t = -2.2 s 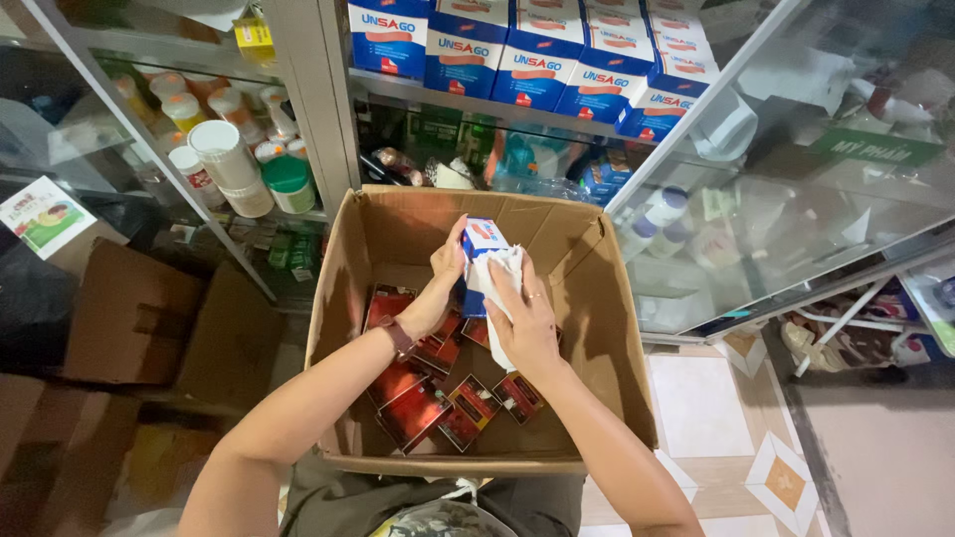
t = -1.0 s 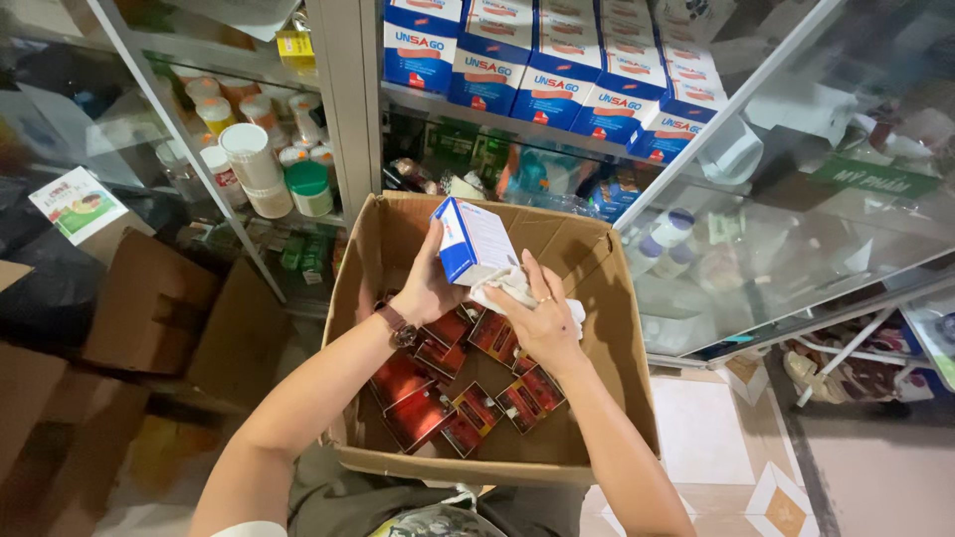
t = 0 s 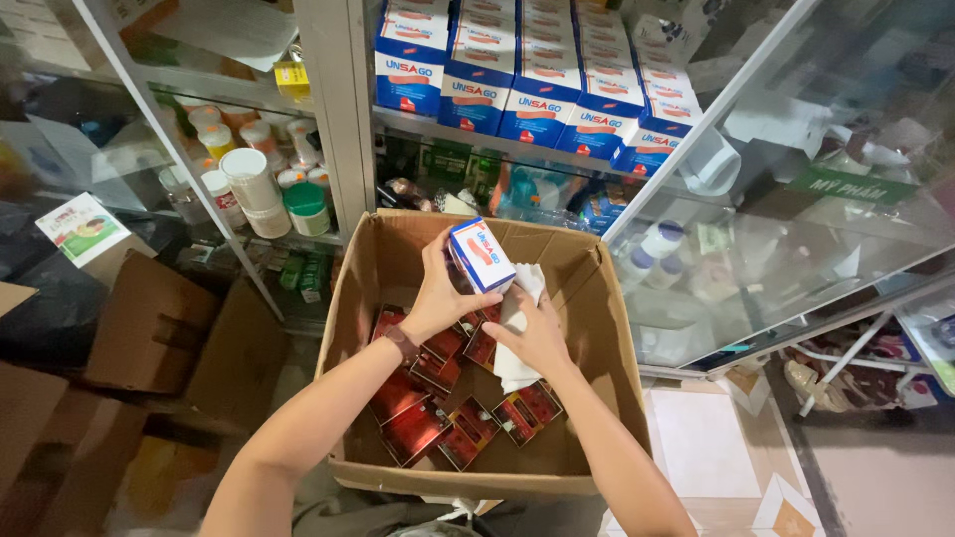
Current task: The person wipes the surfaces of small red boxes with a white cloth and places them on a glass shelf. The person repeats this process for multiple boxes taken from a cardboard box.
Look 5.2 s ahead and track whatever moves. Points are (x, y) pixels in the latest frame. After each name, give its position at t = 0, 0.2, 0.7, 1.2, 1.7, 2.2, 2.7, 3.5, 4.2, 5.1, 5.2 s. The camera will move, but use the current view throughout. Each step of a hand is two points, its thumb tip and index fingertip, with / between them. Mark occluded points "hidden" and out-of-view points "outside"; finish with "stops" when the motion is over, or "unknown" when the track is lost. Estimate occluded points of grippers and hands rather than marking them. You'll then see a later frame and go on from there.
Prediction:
blue and white UNSAGO box: (480, 258) (485, 263) (496, 267) (493, 266) (486, 258) (428, 115) (420, 83) (401, 55) hidden hidden hidden
white cloth: (519, 328) (527, 321) (533, 327) (530, 324) (527, 320) (530, 319) (524, 317) (525, 311) (559, 305) (576, 312) (575, 313)
left hand: (497, 300)/(449, 227) (504, 303)/(447, 237) (503, 308)/(456, 239) (507, 311)/(451, 238) (500, 299)/(451, 226) (451, 155)/(373, 86) (441, 116)/(429, 64) (435, 111)/(418, 48) (494, 368)/(502, 345) (515, 416)/(519, 374) (517, 410)/(516, 368)
right hand: (486, 329)/(510, 281) (494, 322)/(521, 283) (507, 318)/(526, 286) (505, 317)/(524, 283) (506, 313)/(518, 281) (514, 307)/(521, 277) (508, 308)/(510, 277) (512, 308)/(512, 274) (563, 290)/(572, 270) (582, 297)/(589, 278) (578, 297)/(584, 279)

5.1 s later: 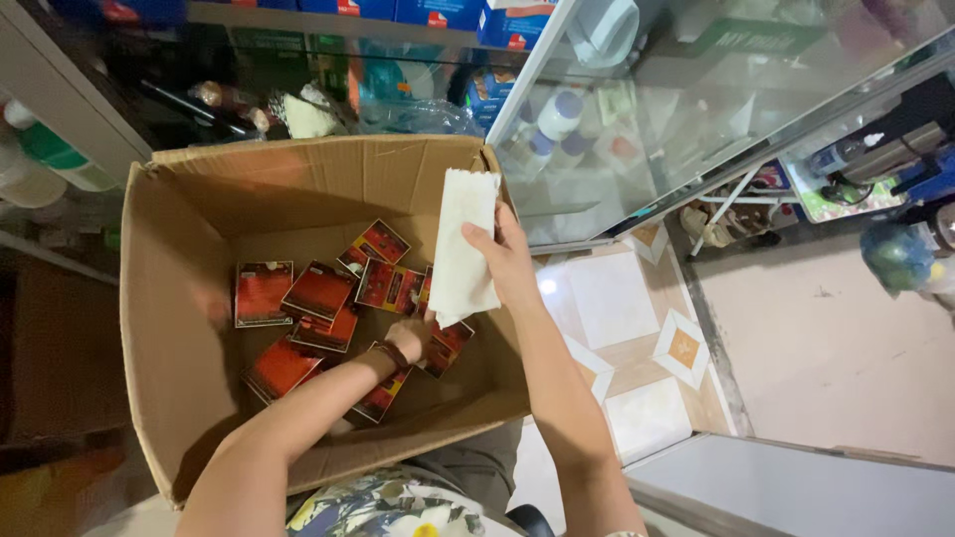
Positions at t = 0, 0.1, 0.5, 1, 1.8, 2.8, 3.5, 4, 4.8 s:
white cloth: (464, 246) (464, 247) (464, 229) (408, 229) (402, 235) (391, 229) (426, 228) (428, 237) (442, 233)
small red box: (445, 343) (446, 344) (400, 247) (374, 238) (343, 224) (363, 267) (393, 266) (355, 204) (373, 233)
left hand: (434, 345)/(430, 302) (434, 340)/(425, 296) (385, 262)/(381, 226) (347, 222)/(373, 203) (294, 191)/(364, 202) (335, 219)/(385, 227) (411, 347)/(375, 210) (353, 232)/(356, 197) (367, 249)/(374, 217)
right hand: (467, 228)/(473, 200) (463, 229)/(468, 202) (460, 223)/(477, 193) (412, 216)/(424, 181) (397, 250)/(436, 232) (373, 271)/(383, 211) (420, 233)/(419, 208) (429, 229)/(435, 201) (433, 238)/(447, 190)

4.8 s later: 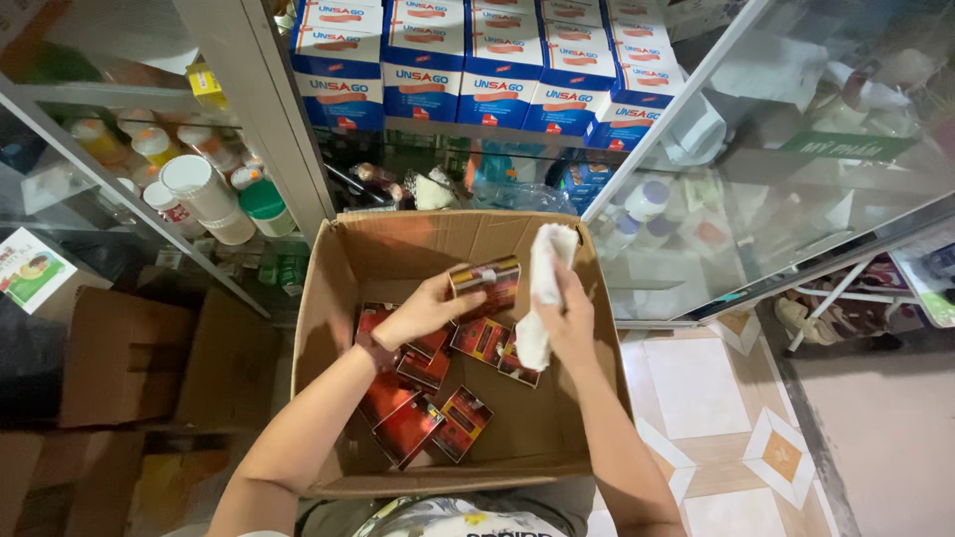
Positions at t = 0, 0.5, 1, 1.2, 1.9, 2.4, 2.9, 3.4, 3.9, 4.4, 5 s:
white cloth: (543, 292) (500, 322) (500, 320) (498, 321) (438, 336) (508, 302) (523, 295) (530, 288) (509, 325) (529, 321) (575, 290)
small red box: (486, 286) (456, 282) (467, 285) (465, 285) (471, 281) (472, 305) (485, 278) (491, 287) (471, 280) (480, 279) (513, 188)
left hand: (480, 299)/(487, 273) (448, 257)/(469, 263) (455, 259)/(482, 270) (455, 260)/(480, 271) (446, 266)/(489, 279) (480, 311)/(494, 286) (469, 306)/(490, 255) (479, 311)/(496, 268) (460, 275)/(469, 251) (467, 266)/(469, 252) (502, 212)/(494, 184)
right hand: (535, 296)/(551, 257) (494, 334)/(495, 293) (491, 332)/(494, 294) (490, 332)/(493, 293) (450, 358)/(433, 329) (498, 310)/(517, 264) (514, 310)/(522, 268) (525, 301)/(530, 266) (496, 318)/(504, 278) (509, 316)/(521, 272) (571, 277)/(583, 247)

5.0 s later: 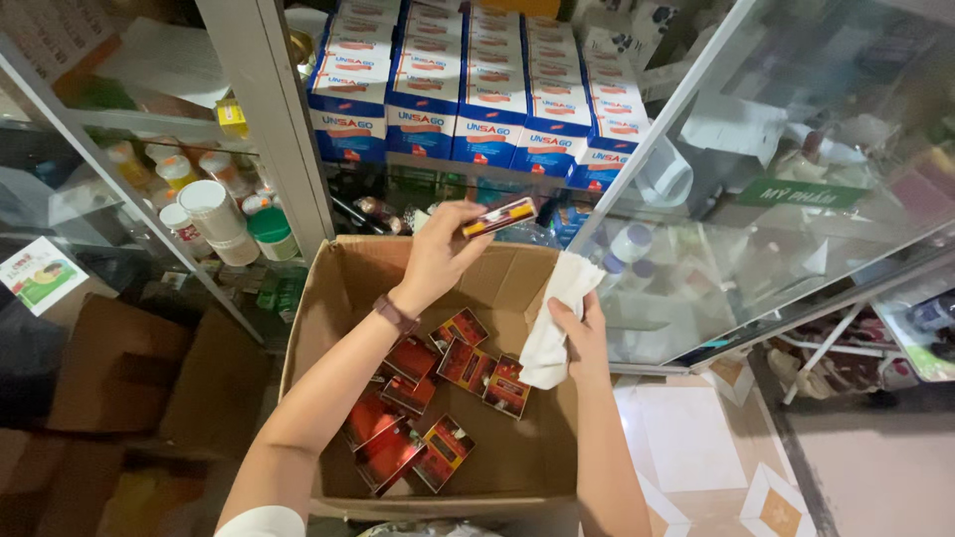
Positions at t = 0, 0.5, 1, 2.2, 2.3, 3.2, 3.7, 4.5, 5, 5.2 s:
white cloth: (557, 318) (546, 326) (545, 325) (499, 300) (489, 301) (462, 352) (472, 357) (523, 337) (572, 327) (578, 325)
small red box: (498, 218) (571, 113) (562, 100) stops
left hand: (486, 237)/(480, 212) (537, 139)/(560, 118) (549, 171)/(550, 141) (440, 286)/(462, 283) (440, 285)/(462, 282) (478, 342)/(489, 317) (471, 318)/(486, 322) (489, 341)/(492, 302) (494, 387)/(499, 360) (505, 406)/(531, 375)
right hand: (552, 304)/(566, 278) (534, 318)/(551, 284) (550, 312)/(550, 288) (551, 311)/(550, 301) (528, 313)/(538, 307) (485, 334)/(488, 311) (498, 323)/(494, 310) (543, 309)/(537, 299) (585, 298)/(566, 292) (594, 297)/(572, 291)

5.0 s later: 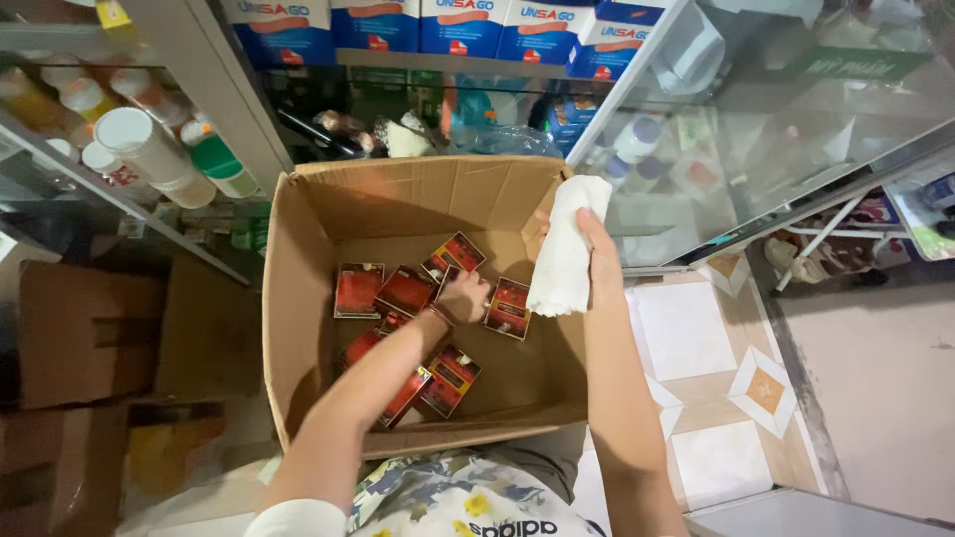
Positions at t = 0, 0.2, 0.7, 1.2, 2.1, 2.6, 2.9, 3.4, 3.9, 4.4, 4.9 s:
white cloth: (567, 246) (573, 244) (576, 245) (544, 241) (420, 230) (460, 219) (490, 226) (455, 225) (479, 237) (401, 255) (391, 278)
small red box: (509, 309) (509, 309) (522, 310) (472, 211) (417, 191) (420, 230) (421, 216) (410, 239) (416, 243) (402, 209) (409, 218)
left hand: (486, 311)/(489, 283) (499, 327)/(523, 294) (497, 334)/(523, 282) (445, 224)/(463, 197) (383, 213)/(437, 206) (421, 238)/(452, 213) (447, 270)/(436, 183) (433, 269)/(437, 190) (403, 211)/(432, 212) (422, 226)/(412, 183) (364, 207)/(426, 209)
right hand: (581, 213)/(558, 206) (591, 210)/(565, 205) (592, 210)/(571, 202) (537, 228)/(566, 194) (426, 262)/(429, 227) (456, 236)/(470, 199) (483, 223)/(504, 179) (465, 259)/(462, 223) (469, 242)/(482, 202) (401, 286)/(408, 235) (385, 309)/(364, 277)

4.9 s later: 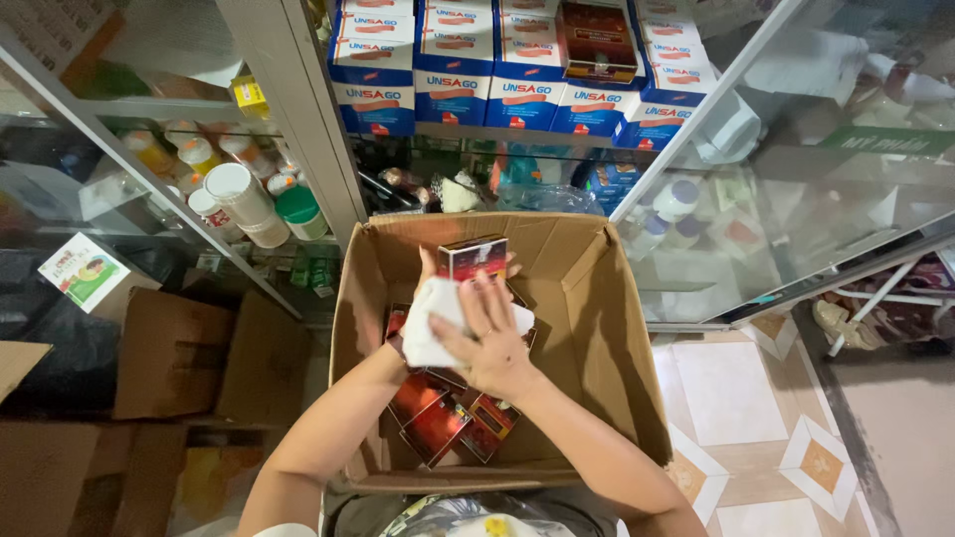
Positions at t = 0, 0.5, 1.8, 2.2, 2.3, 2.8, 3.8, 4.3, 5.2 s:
white cloth: (452, 321) (523, 287) (582, 262) (589, 265) (584, 267) (582, 269) (614, 267) (602, 269) (555, 289)
small red box: (475, 268) (478, 292) (532, 278) (524, 164) (557, 111) (609, 44) hidden hidden (605, 28)
small red box: (505, 340) (505, 340) (505, 340) (505, 340) (505, 340) (505, 340) (505, 340) (519, 327) (498, 262)
left hand: (429, 255)/(483, 260) (452, 277)/(492, 272) (490, 283)/(496, 264) (510, 214)/(505, 190) (543, 167)/(530, 138) (602, 68)/(590, 81) (533, 309)/(532, 293) (512, 349)/(524, 294) (494, 289)/(480, 227)
right hand: (443, 349)/(431, 319) (518, 290)/(526, 259) (581, 257)/(573, 246) (594, 250)/(578, 246) (586, 250)/(573, 245) (586, 256)/(566, 243) (618, 256)/(597, 241) (606, 256)/(588, 242) (548, 294)/(553, 252)

